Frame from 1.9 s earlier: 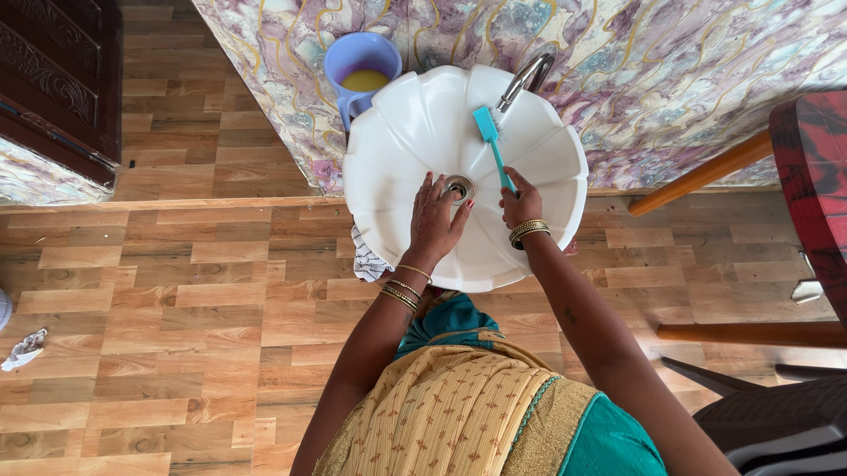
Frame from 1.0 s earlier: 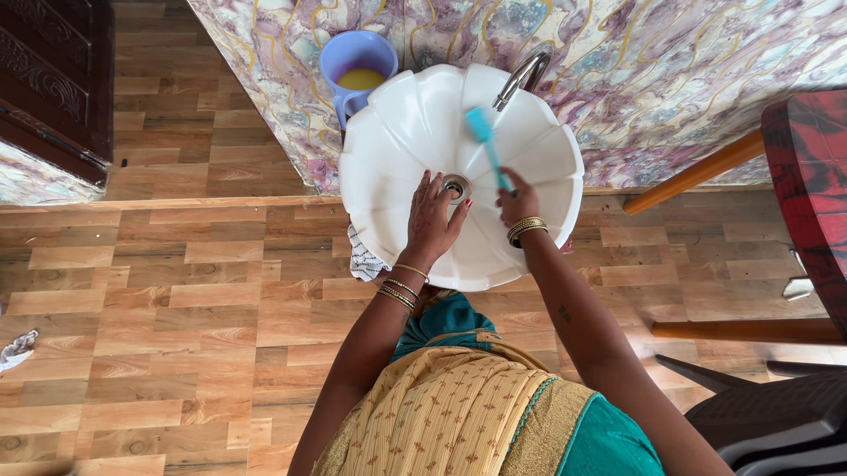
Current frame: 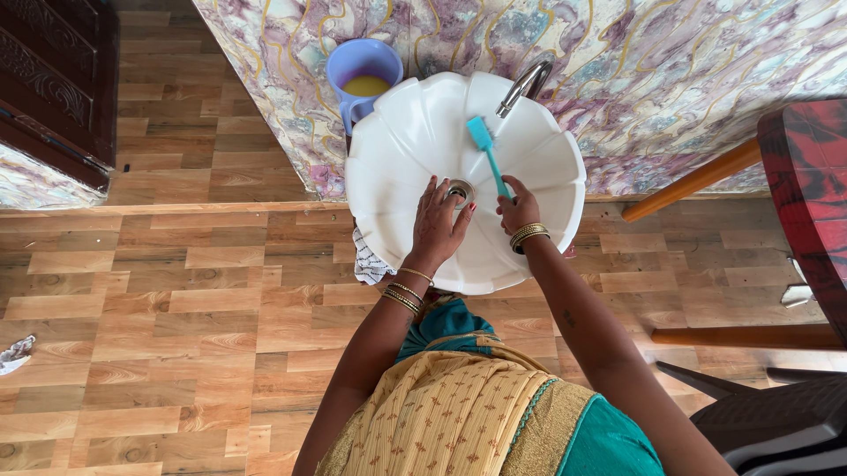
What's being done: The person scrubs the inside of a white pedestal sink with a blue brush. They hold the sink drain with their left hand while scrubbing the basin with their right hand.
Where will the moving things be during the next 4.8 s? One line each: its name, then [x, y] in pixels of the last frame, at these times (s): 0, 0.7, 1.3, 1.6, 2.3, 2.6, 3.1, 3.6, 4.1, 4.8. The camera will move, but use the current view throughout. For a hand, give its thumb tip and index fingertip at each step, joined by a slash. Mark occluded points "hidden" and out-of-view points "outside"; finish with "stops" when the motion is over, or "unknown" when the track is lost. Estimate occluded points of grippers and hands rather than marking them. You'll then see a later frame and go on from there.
blue scrub brush: [487, 149] [422, 183] [451, 166] [444, 175] [421, 182] [481, 140] [471, 151] [469, 158] [465, 160] [422, 184]
right hand: [497, 201]/[496, 179] [475, 218]/[466, 201] [483, 212]/[476, 187] [475, 216]/[466, 193] [470, 221]/[457, 202] [493, 185]/[487, 162] [486, 189]/[483, 172] [485, 198]/[483, 178] [483, 199]/[480, 178] [471, 217]/[459, 193]

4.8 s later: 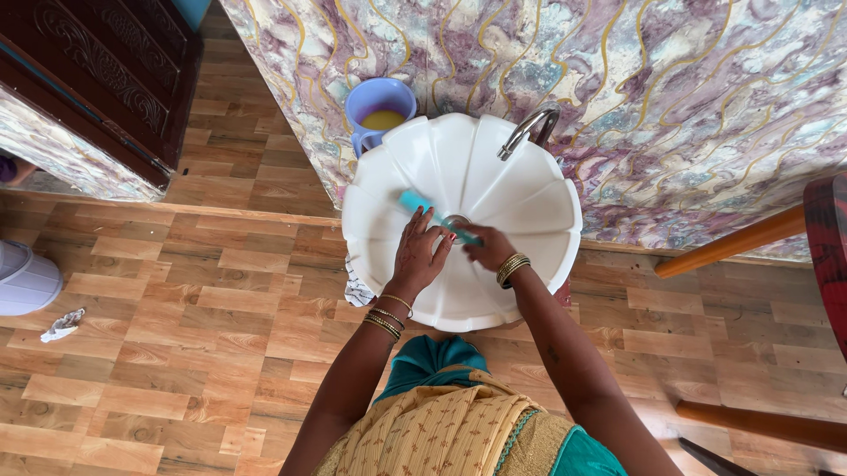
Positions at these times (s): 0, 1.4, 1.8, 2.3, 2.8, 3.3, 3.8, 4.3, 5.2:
blue scrub brush: [423, 209] [411, 217] [416, 212] [408, 218] [407, 215] [405, 218] [410, 210] [413, 210] [404, 218]
left hand: [451, 238]/[449, 235] [450, 234]/[442, 218] [450, 234]/[442, 219] [451, 233]/[442, 214] [451, 233]/[439, 209] [451, 232]/[440, 212] [451, 232]/[441, 215] [450, 233]/[440, 219] [450, 234]/[441, 222]

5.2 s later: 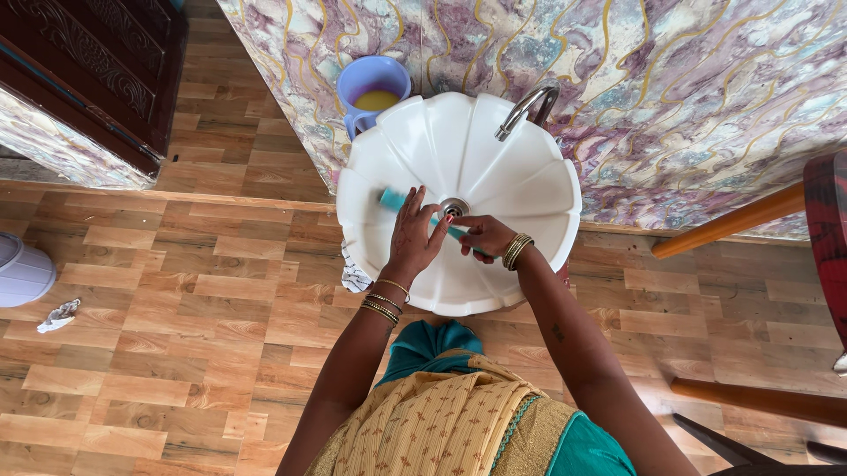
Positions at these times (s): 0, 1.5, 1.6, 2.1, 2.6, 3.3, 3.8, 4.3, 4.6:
blue scrub brush: [401, 205] [398, 212] [459, 174] [462, 168] [457, 165] [420, 182] [413, 181] [401, 191] [482, 141]
right hand: [466, 237]/[452, 215] [473, 240]/[458, 222] [487, 221]/[479, 195] [485, 212]/[480, 189] [480, 208]/[478, 186] [466, 224]/[453, 203] [461, 232]/[448, 212] [460, 228]/[446, 208] [491, 203]/[487, 174]

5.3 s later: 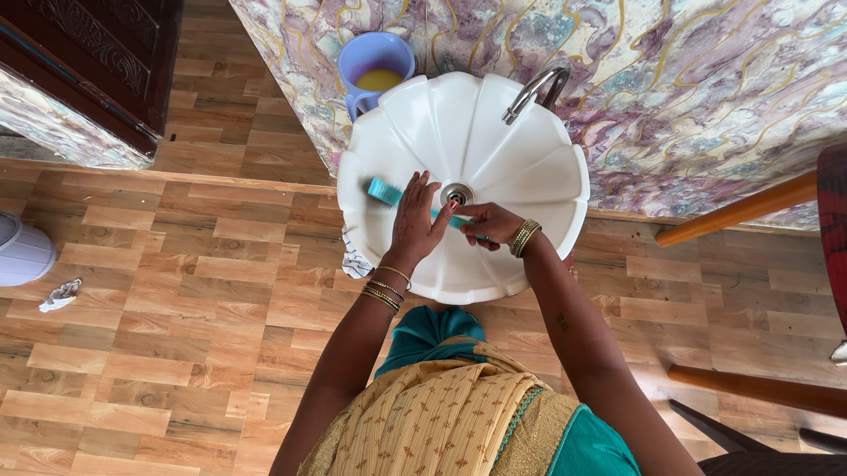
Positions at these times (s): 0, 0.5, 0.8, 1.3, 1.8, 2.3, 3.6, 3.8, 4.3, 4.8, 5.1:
blue scrub brush: [396, 198] [399, 195] [471, 144] [473, 145] [467, 150] [461, 157] [444, 164] [459, 157] [455, 159] stops
right hand: [466, 231]/[451, 210] [467, 230]/[453, 210] [498, 200]/[490, 168] [499, 196]/[492, 169] [500, 200]/[490, 172] [492, 206]/[482, 178] [486, 207]/[474, 181] [489, 207]/[481, 180] [483, 209]/[478, 186] [482, 211]/[476, 189] [486, 203]/[481, 180]

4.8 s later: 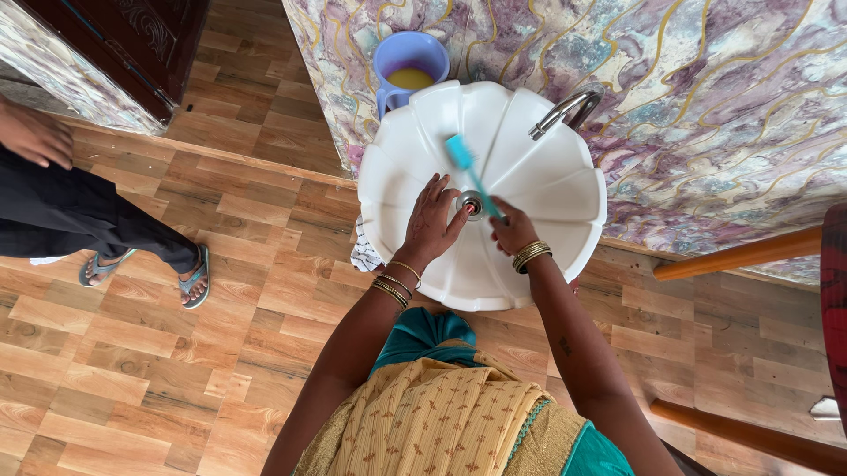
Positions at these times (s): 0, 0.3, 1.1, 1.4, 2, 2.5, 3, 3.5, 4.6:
blue scrub brush: [468, 168] [471, 164] [427, 184] [457, 170] [408, 181] [415, 176] [433, 159] [439, 173] [501, 168]
right hand: [495, 222]/[491, 199] [500, 215]/[498, 191] [487, 234]/[475, 211] [490, 223]/[485, 204] [463, 231]/[456, 227] [471, 223]/[461, 202] [477, 209]/[469, 191] [489, 219]/[489, 210] [526, 214]/[527, 199]

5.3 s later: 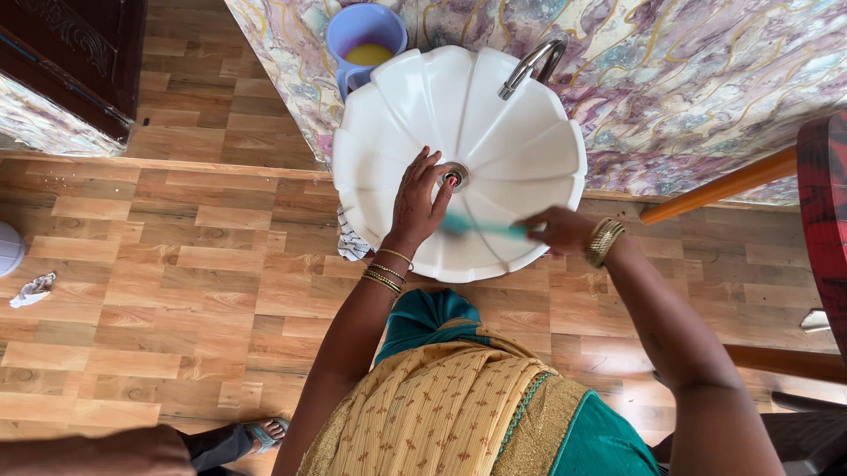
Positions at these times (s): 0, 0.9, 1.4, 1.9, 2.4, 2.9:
blue scrub brush: [474, 226] [515, 183] [507, 149] [488, 143] [447, 154] [453, 150]
left hand: [451, 181]/[448, 169] [450, 179]/[446, 170] [448, 179]/[444, 169] [446, 175]/[444, 167] [430, 165]/[432, 155] [424, 178]/[408, 149]
right hand: [531, 233]/[517, 222] [559, 206]/[551, 193] [544, 182]/[538, 161] [522, 179]/[517, 162] [483, 197]/[482, 178] [486, 198]/[490, 173]

